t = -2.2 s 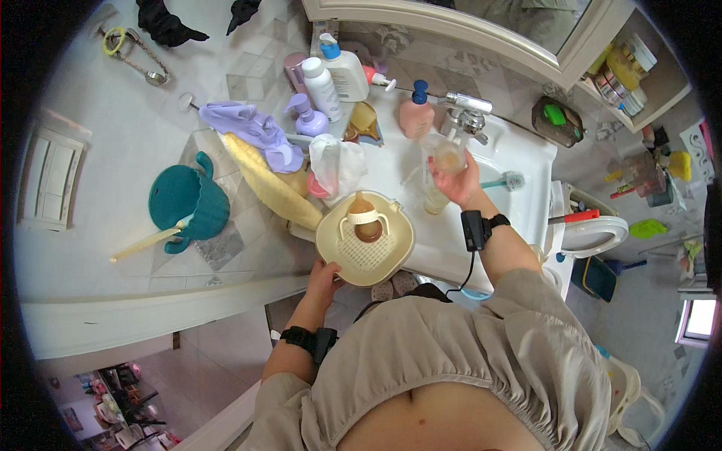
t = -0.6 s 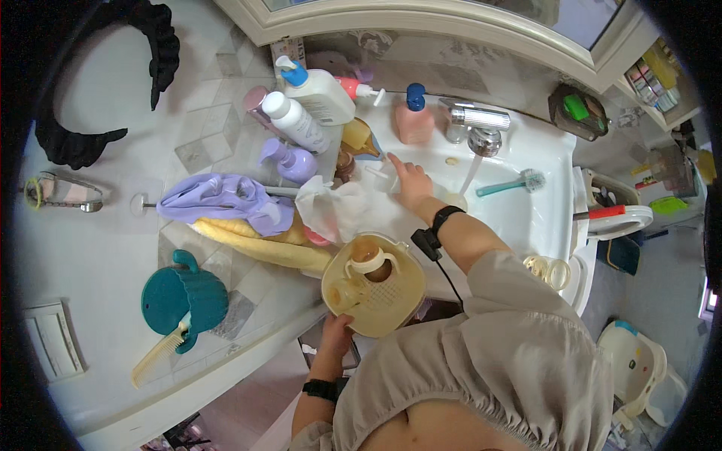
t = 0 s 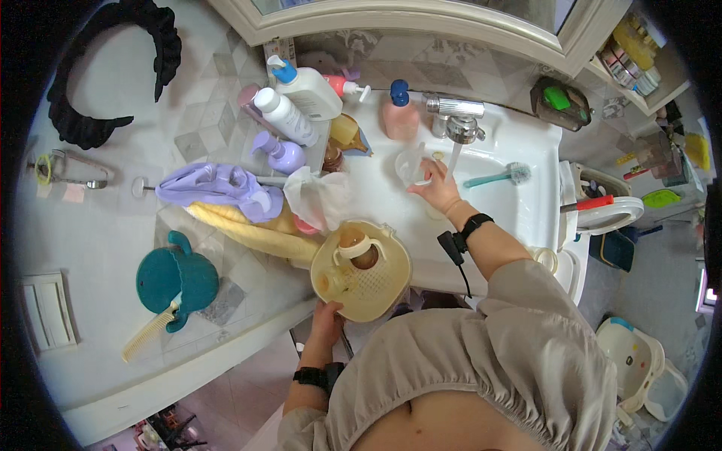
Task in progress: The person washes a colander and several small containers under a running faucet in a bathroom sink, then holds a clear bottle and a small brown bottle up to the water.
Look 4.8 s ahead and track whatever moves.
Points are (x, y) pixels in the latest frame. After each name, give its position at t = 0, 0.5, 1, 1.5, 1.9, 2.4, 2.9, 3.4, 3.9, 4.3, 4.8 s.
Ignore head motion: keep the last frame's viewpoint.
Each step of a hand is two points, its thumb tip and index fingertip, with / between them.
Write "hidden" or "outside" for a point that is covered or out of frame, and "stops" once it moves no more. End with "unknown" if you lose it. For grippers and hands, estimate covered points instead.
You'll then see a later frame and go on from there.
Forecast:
brown two-handled bottle collar: (333, 157) (333, 157) (333, 157) (333, 157) (335, 147) (341, 156) (374, 182) (440, 177) (441, 159) (442, 159) (426, 178)
right hand: (411, 192)/(424, 169) (421, 197)/(429, 173) (396, 195)/(400, 165) (398, 166)/(406, 142) (336, 157)/(333, 141) (347, 150)/(345, 146) (381, 169)/(380, 166) (459, 155)/(443, 160) (452, 147)/(439, 149) (437, 159)/(441, 150) (422, 170)/(427, 169)

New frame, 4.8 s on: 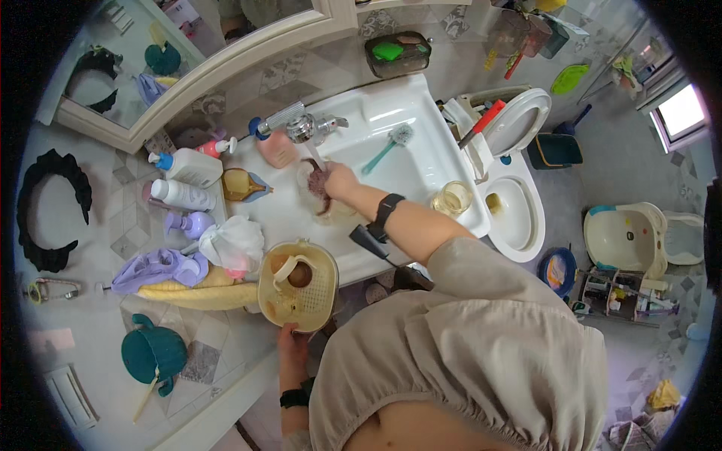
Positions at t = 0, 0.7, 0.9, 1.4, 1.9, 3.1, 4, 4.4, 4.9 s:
brown two-handled bottle collar: (319, 184) (433, 154) (475, 180) (414, 203) (340, 199) (319, 166) (336, 164) (314, 188) (320, 175)
yellowish baby bottle: (451, 200) (451, 200) (451, 200) (391, 214) (316, 216) stops
right hand: (316, 179)/(321, 175) (439, 146)/(433, 145) (478, 170)/(468, 178) (411, 202)/(405, 197) (348, 198)/(338, 201) (319, 149)/(315, 152) (351, 138)/(334, 147) (318, 164)/(310, 168) (332, 142)/(318, 156)

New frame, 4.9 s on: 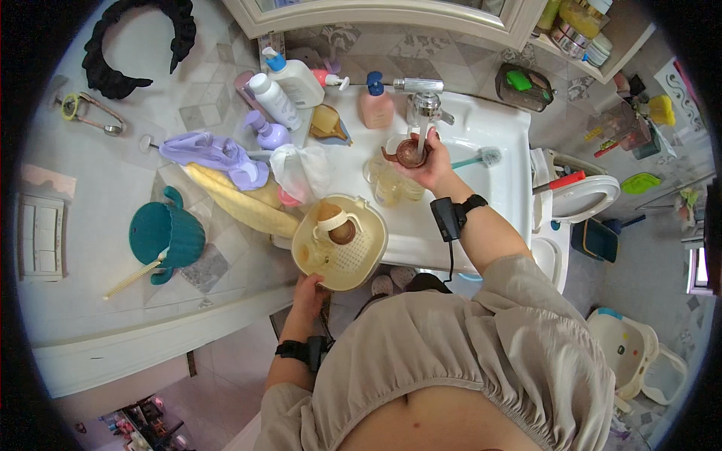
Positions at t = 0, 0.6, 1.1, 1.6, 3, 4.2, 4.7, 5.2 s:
right hand: (431, 131)/(412, 136) (420, 141)/(411, 135) (422, 138)/(411, 141) (422, 135)/(413, 138) (461, 129)/(408, 139) (420, 140)/(413, 140) (405, 150)/(409, 143) (412, 148)/(410, 143)

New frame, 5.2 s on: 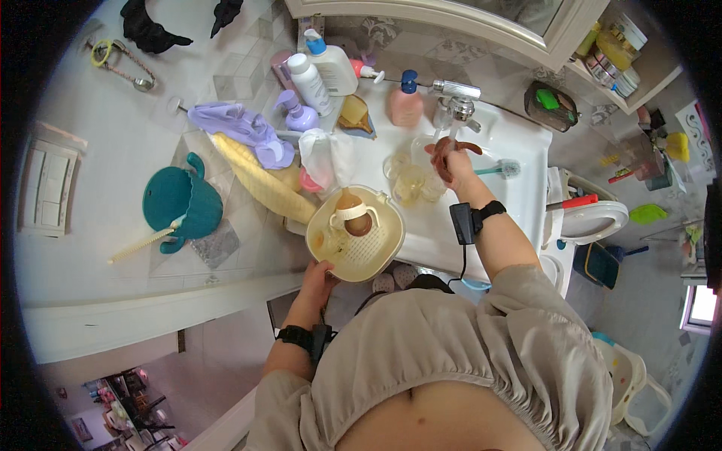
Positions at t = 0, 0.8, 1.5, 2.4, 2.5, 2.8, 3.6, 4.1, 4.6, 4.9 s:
brown two-handled bottle collar: (447, 156) (415, 174) (361, 237) stops
clear baby bottle: (432, 188) (432, 188) (432, 188) (430, 181) (428, 181) (436, 175) (438, 137) (448, 140) (455, 148) (448, 145)
right hand: (437, 150)/(436, 145) (418, 179)/(410, 155) (398, 209)/(400, 192) (438, 202)/(446, 176) (437, 203)/(445, 177) (448, 194)/(451, 169) (440, 153)/(444, 127) (463, 119)/(438, 124) (474, 130)/(444, 130) (461, 131)/(443, 128)

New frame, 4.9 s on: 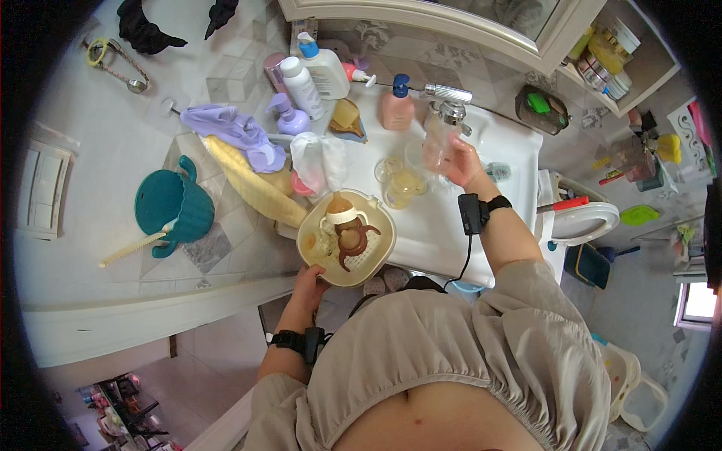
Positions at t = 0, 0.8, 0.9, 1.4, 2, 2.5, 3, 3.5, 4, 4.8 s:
clear baby bottle: (439, 149) (443, 147) (442, 152) (452, 142) (434, 143) (444, 148) (437, 135) (444, 138) (438, 142) (421, 164)
right hand: (452, 135)/(434, 132) (435, 167)/(450, 131) (434, 167)/(451, 131) (453, 164)/(449, 145) (444, 156)/(436, 130) (459, 131)/(432, 130) (451, 123)/(425, 126) (468, 118)/(438, 118) (428, 162)/(445, 130) (428, 143)/(411, 157)

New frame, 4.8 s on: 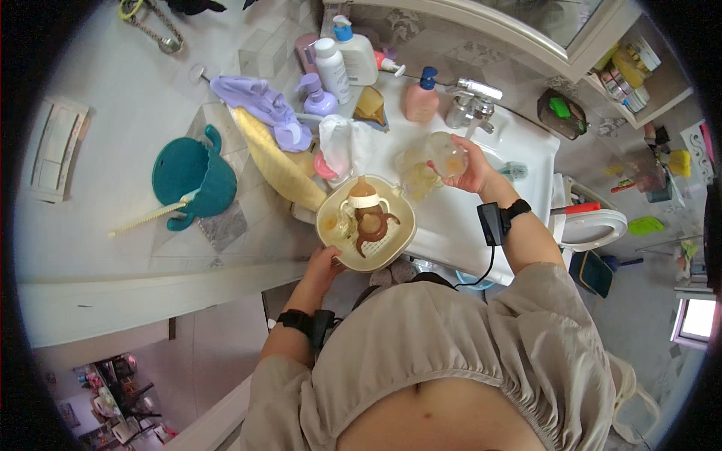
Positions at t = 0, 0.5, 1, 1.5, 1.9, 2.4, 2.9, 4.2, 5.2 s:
cream plastic colander basin: (365, 223) (366, 224) (364, 223) (375, 220) (385, 193) (403, 164) (376, 213) (368, 228) (369, 229)
clear baby bottle: (447, 156) (427, 239) stops
left hand: (338, 251)/(340, 240) (339, 252)/(342, 239) (340, 250)/(340, 239) (353, 241)/(343, 232) (377, 213)/(349, 192) (406, 193)/(393, 160) (350, 237)/(341, 222) (340, 260)/(337, 247) (341, 258)/(338, 241)
right hand: (453, 136)/(434, 149) (401, 193)/(401, 194) (375, 240)/(377, 208) (390, 244)/(363, 191) (391, 234)/(399, 174) (385, 213)/(414, 158) (392, 236)/(380, 178) (484, 137)/(482, 131) (459, 122)/(452, 123)

